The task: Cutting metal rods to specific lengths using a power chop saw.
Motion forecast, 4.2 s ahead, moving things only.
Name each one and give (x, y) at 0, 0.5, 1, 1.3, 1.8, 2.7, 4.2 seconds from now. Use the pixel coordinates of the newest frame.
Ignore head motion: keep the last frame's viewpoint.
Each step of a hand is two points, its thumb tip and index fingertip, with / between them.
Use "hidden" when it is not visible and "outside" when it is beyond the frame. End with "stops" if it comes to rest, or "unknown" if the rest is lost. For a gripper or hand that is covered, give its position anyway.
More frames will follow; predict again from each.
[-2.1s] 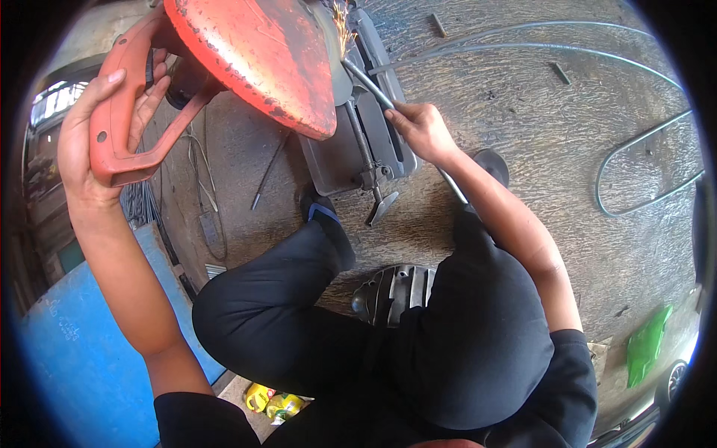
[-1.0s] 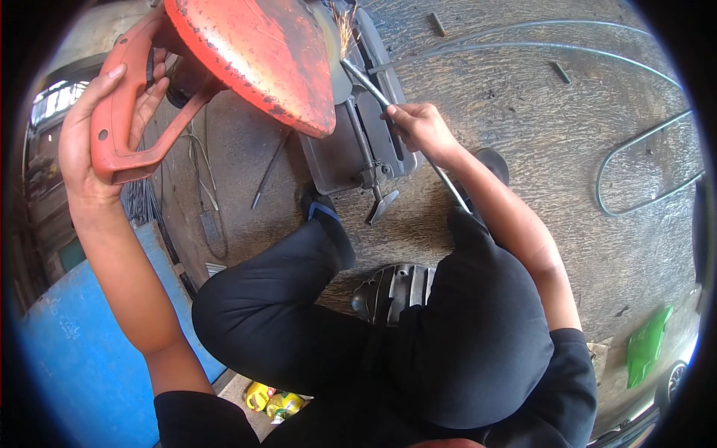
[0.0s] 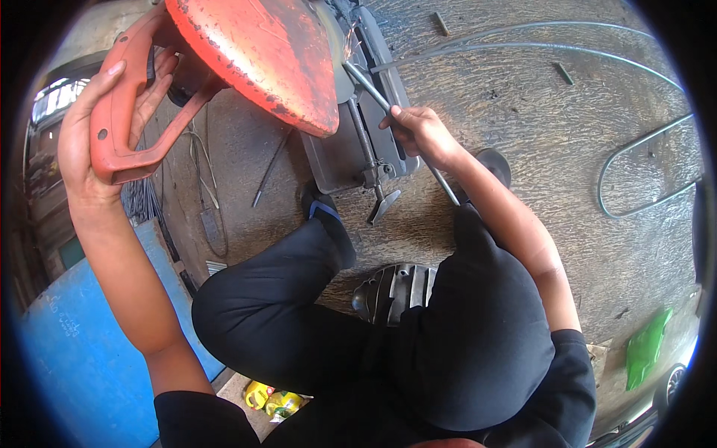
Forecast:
short metal rod: (406, 127) (412, 126) (408, 125) (410, 126) (451, 96) (462, 82) (438, 110)
orange chop saw head with handle: (225, 63) (225, 64) (226, 64) (227, 64) (242, 81) (244, 94) (247, 90)
left hand: (117, 67)/(150, 49) (109, 65)/(140, 50) (119, 67)/(145, 52) (118, 66)/(148, 47) (138, 95)/(160, 74) (131, 115)/(152, 96) (137, 110)/(158, 86)
right hand: (394, 108)/(385, 128) (390, 114)/(396, 116) (405, 110)/(386, 123) (394, 114)/(391, 121) (423, 87)/(432, 92) (425, 84)/(432, 82) (420, 102)/(422, 108)

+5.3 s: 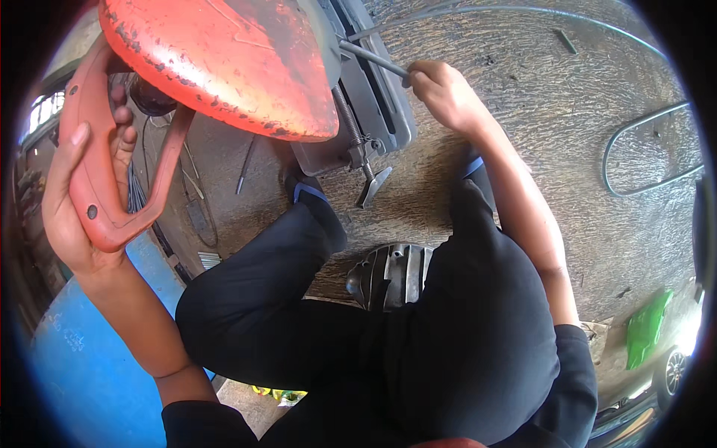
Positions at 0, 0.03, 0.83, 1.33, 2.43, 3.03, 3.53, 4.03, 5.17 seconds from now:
short metal rod: (428, 90) (428, 90) (421, 97) (420, 94) (420, 91) (417, 102) (435, 81) (450, 12) (465, 31)
right hand: (414, 76)/(414, 83) (413, 76)/(413, 84) (397, 87)/(394, 79) (402, 78)/(405, 92) (407, 78)/(402, 87) (392, 91)/(398, 96) (404, 73)/(402, 67) (415, 26)/(421, 24) (436, 15)/(434, 28)

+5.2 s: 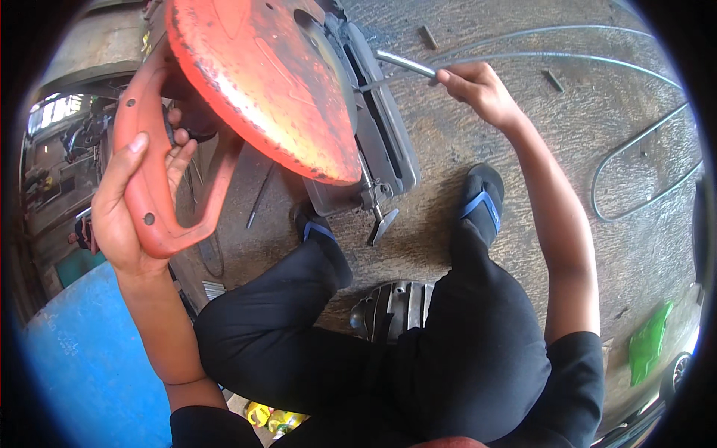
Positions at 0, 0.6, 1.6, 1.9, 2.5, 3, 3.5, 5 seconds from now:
short metal rod: (462, 85) (476, 95) (494, 104) (446, 96) (430, 106) (427, 128) (416, 140) (425, 133)
left hand: (132, 140)/(156, 106) (139, 139)/(158, 102) (136, 139)/(158, 103) (138, 138)/(158, 103) (133, 137)/(158, 104) (132, 136)/(156, 108) (125, 138)/(151, 108) (124, 138)/(143, 116)
right hand: (437, 73)/(435, 82) (468, 70)/(464, 101) (493, 103)/(487, 95) (446, 123)/(439, 129) (430, 92)/(421, 90) (416, 117)/(416, 137) (403, 131)/(404, 149) (414, 123)/(414, 131)

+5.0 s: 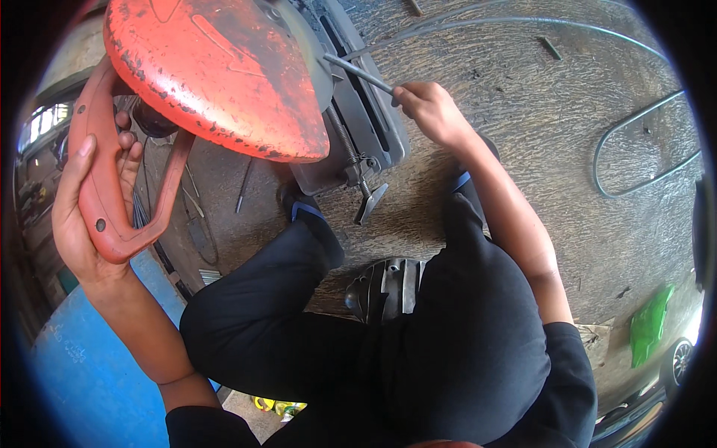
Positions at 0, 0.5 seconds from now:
right hand: (397, 91)/(399, 100) (386, 103)/(390, 106)

